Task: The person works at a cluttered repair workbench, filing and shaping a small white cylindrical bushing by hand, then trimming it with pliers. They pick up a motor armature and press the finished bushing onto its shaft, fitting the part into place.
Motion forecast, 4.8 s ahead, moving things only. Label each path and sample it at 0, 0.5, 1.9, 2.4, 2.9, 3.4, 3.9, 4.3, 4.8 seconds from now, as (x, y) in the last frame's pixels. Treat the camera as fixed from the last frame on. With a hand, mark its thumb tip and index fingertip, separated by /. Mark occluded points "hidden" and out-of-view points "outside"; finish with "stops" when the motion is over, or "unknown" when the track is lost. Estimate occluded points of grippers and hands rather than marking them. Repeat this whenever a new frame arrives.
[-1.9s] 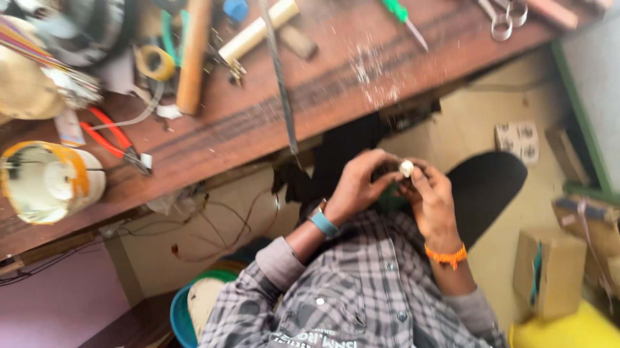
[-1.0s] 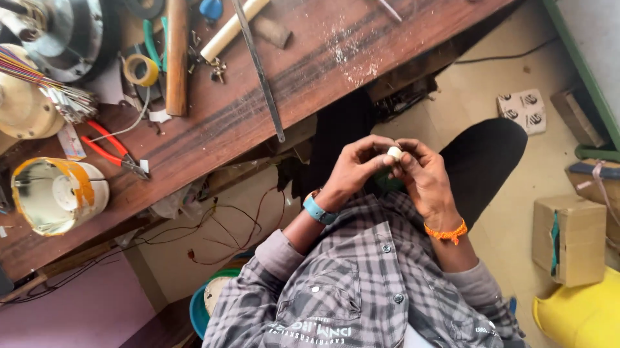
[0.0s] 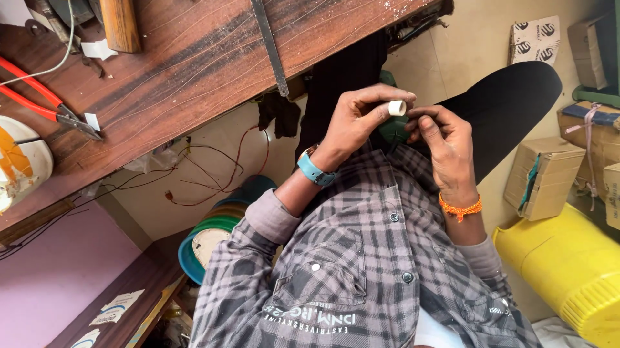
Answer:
small white cylindrical bushing: (397, 108) (405, 120) (420, 100) (425, 97) (427, 97) (432, 109) (410, 111) stops
left hand: (393, 105)/(408, 94) (396, 117)/(401, 108) (411, 106)/(418, 99) (422, 108)/(428, 101) (420, 105)/(428, 94) (423, 124)/(427, 114) (402, 117)/(409, 111) stops
right hand: (422, 119)/(410, 114) (419, 122)/(415, 112) (427, 104)/(429, 95) (440, 98)/(436, 95) (440, 96)/(435, 94) (442, 95)/(436, 93) (424, 104)/(415, 105) (562, 16)/(556, 13) outside

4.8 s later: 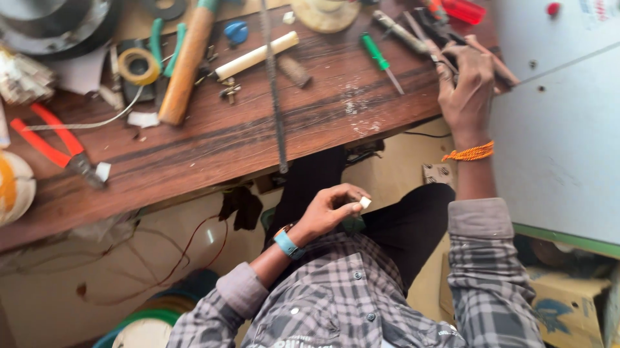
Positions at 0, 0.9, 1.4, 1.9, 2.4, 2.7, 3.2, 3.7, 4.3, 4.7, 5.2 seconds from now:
small white cylindrical bushing: (365, 202) (355, 171) (358, 183) (359, 187) (359, 193) (356, 189) (355, 191) (350, 197) (347, 201) stops
steel scissors: (435, 52) (425, 200) (381, 223) (379, 225) (378, 230) (375, 229) (372, 229) (372, 236) (368, 239) stops
left hand: (359, 206)/(362, 203) (346, 172)/(354, 172) (355, 178)/(355, 182) (351, 181)/(357, 184) (352, 186)/(358, 190) (349, 183)/(356, 188) (349, 189)/(356, 195) (345, 192)/(349, 201) (342, 195)/(343, 208) stops
right hand: (442, 66)/(448, 55) (416, 204)/(416, 192) (384, 238)/(375, 220) (380, 236)/(370, 217) (379, 240)/(369, 220) (375, 238)/(368, 218) (374, 239)/(369, 217) (375, 246)/(370, 224) (371, 248)/(363, 226) (371, 250)/(364, 227) (365, 249)/(364, 226)

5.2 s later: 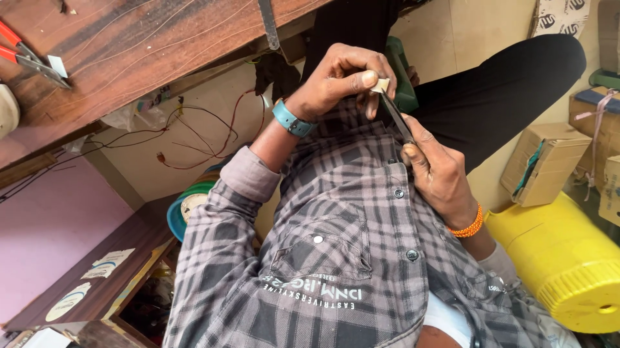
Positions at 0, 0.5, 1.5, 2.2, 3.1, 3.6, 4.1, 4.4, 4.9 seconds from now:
small white cylindrical bushing: (381, 85) (372, 86) (374, 94) (364, 104) (385, 103) (381, 107) (377, 82) (384, 93) (390, 98)
steel scissors: (405, 131) (398, 127) (401, 132) (395, 135) (415, 141) (414, 139) (413, 121) (426, 128) (427, 134)
left hand: (373, 76)/(380, 94) (368, 78)/(378, 90) (373, 91)/(377, 100) (366, 100)/(367, 107) (385, 103)/(392, 107) (382, 108)/(379, 110) (375, 81)/(381, 86) (381, 92)/(385, 98) (386, 99)/(394, 101)
right hand: (402, 146)/(405, 114) (398, 141)/(402, 111) (401, 146)/(403, 117) (401, 151)/(397, 121) (419, 157)/(415, 125) (421, 151)/(415, 123) (423, 140)/(411, 110) (432, 143)/(423, 112) (433, 148)/(423, 116)

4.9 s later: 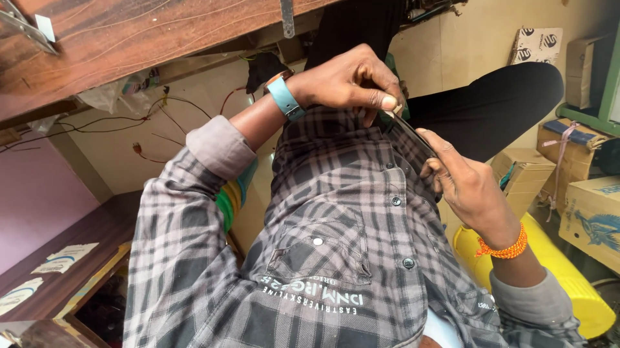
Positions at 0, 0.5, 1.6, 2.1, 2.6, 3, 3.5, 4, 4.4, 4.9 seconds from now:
small white cylindrical bushing: (395, 109) (400, 116) (403, 106) (385, 105) (396, 71) (389, 72) (156, 16) (186, 39) (208, 57) (235, 79)
steel scissors: (424, 148) (426, 156) (434, 135) (422, 154) (505, 50) (456, 96) (565, 2) outside outside outside
red-handled cutting pliers: (21, 25) (21, 25) (21, 25) (21, 25) (21, 25) (21, 25) (21, 25) outside outside (178, 112)
left hand: (392, 109)/(398, 112) (393, 119)/(394, 122) (405, 104)/(394, 109) (386, 98)/(383, 107) (382, 74)/(397, 75) (378, 79)/(392, 77) (154, 32)/(137, 14) outside outside (232, 88)/(221, 67)
right hand: (429, 162)/(422, 130) (432, 174)/(426, 138) (452, 158)/(436, 119) (431, 169)/(423, 136) (492, 65)/(510, 19) (452, 110)/(466, 68) (542, 48)/outside outside outside (374, 118)/(371, 99)

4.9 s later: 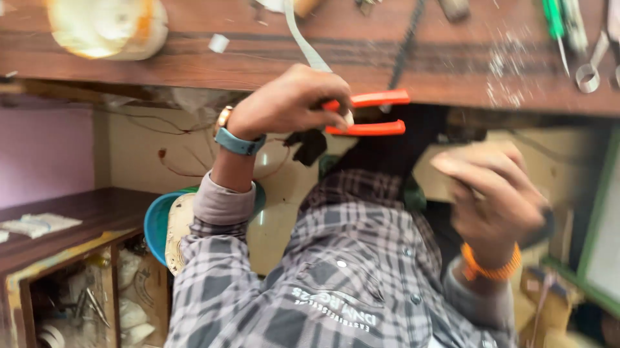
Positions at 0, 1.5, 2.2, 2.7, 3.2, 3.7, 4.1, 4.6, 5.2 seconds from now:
small white cylindrical bushing: (347, 118) (472, 132) (442, 131) (421, 130) (417, 146) (421, 155) (424, 151) (424, 151) (431, 158)
red-handled cutting pliers: (349, 114) (501, 141) (473, 207) (421, 195) (401, 191) (408, 195) (408, 193) (409, 196) (416, 200)
left hand: (342, 123)/(342, 107) (472, 135)/(467, 135) (457, 163)/(455, 162) (410, 118)/(433, 124) (404, 133)/(426, 148) (414, 143)/(430, 163) (415, 140)/(435, 157) (416, 139)/(431, 161) (427, 147)/(438, 168)
right hand: (447, 172)/(450, 158) (484, 175)/(462, 171) (433, 220)/(458, 172) (410, 216)/(412, 181) (394, 219)/(386, 195) (402, 218)/(386, 208) (402, 210)/(391, 198) (410, 210)/(390, 206) (411, 214)/(401, 200)

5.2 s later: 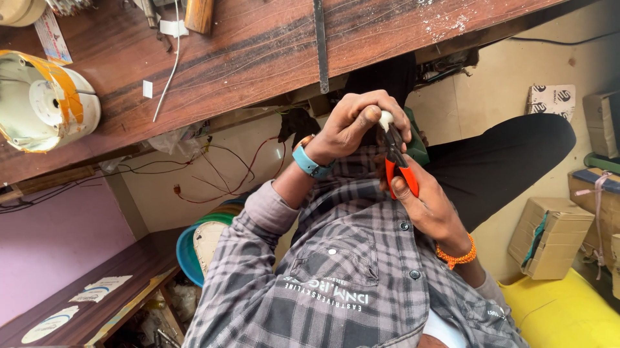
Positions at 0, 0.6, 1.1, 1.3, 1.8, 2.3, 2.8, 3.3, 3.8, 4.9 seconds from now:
small white cylindrical bushing: (386, 119) (389, 121) (395, 132) (399, 132) (405, 126) (406, 143) (406, 138) (400, 136) (400, 138) (441, 137)
red-handled cutting pliers: (396, 161) (401, 165) (402, 174) (403, 175) (410, 171) (413, 178) (413, 178) (410, 177) (413, 175) (514, 142)
left hand: (373, 111)/(400, 124) (382, 112)/(403, 123) (392, 122)/(408, 132) (398, 123)/(408, 133) (405, 114)/(418, 129) (410, 136)/(424, 146) (402, 135)/(419, 143) (400, 130)/(413, 142) (401, 127)/(415, 145) (436, 119)/(450, 140)
right hand: (393, 179)/(384, 166) (400, 182)/(388, 177) (396, 192)/(380, 183) (398, 200)/(384, 178) (407, 191)/(396, 175) (415, 202)/(399, 184) (423, 196)/(391, 184) (419, 195)/(393, 168) (402, 189)/(399, 176) (507, 157)/(475, 142)

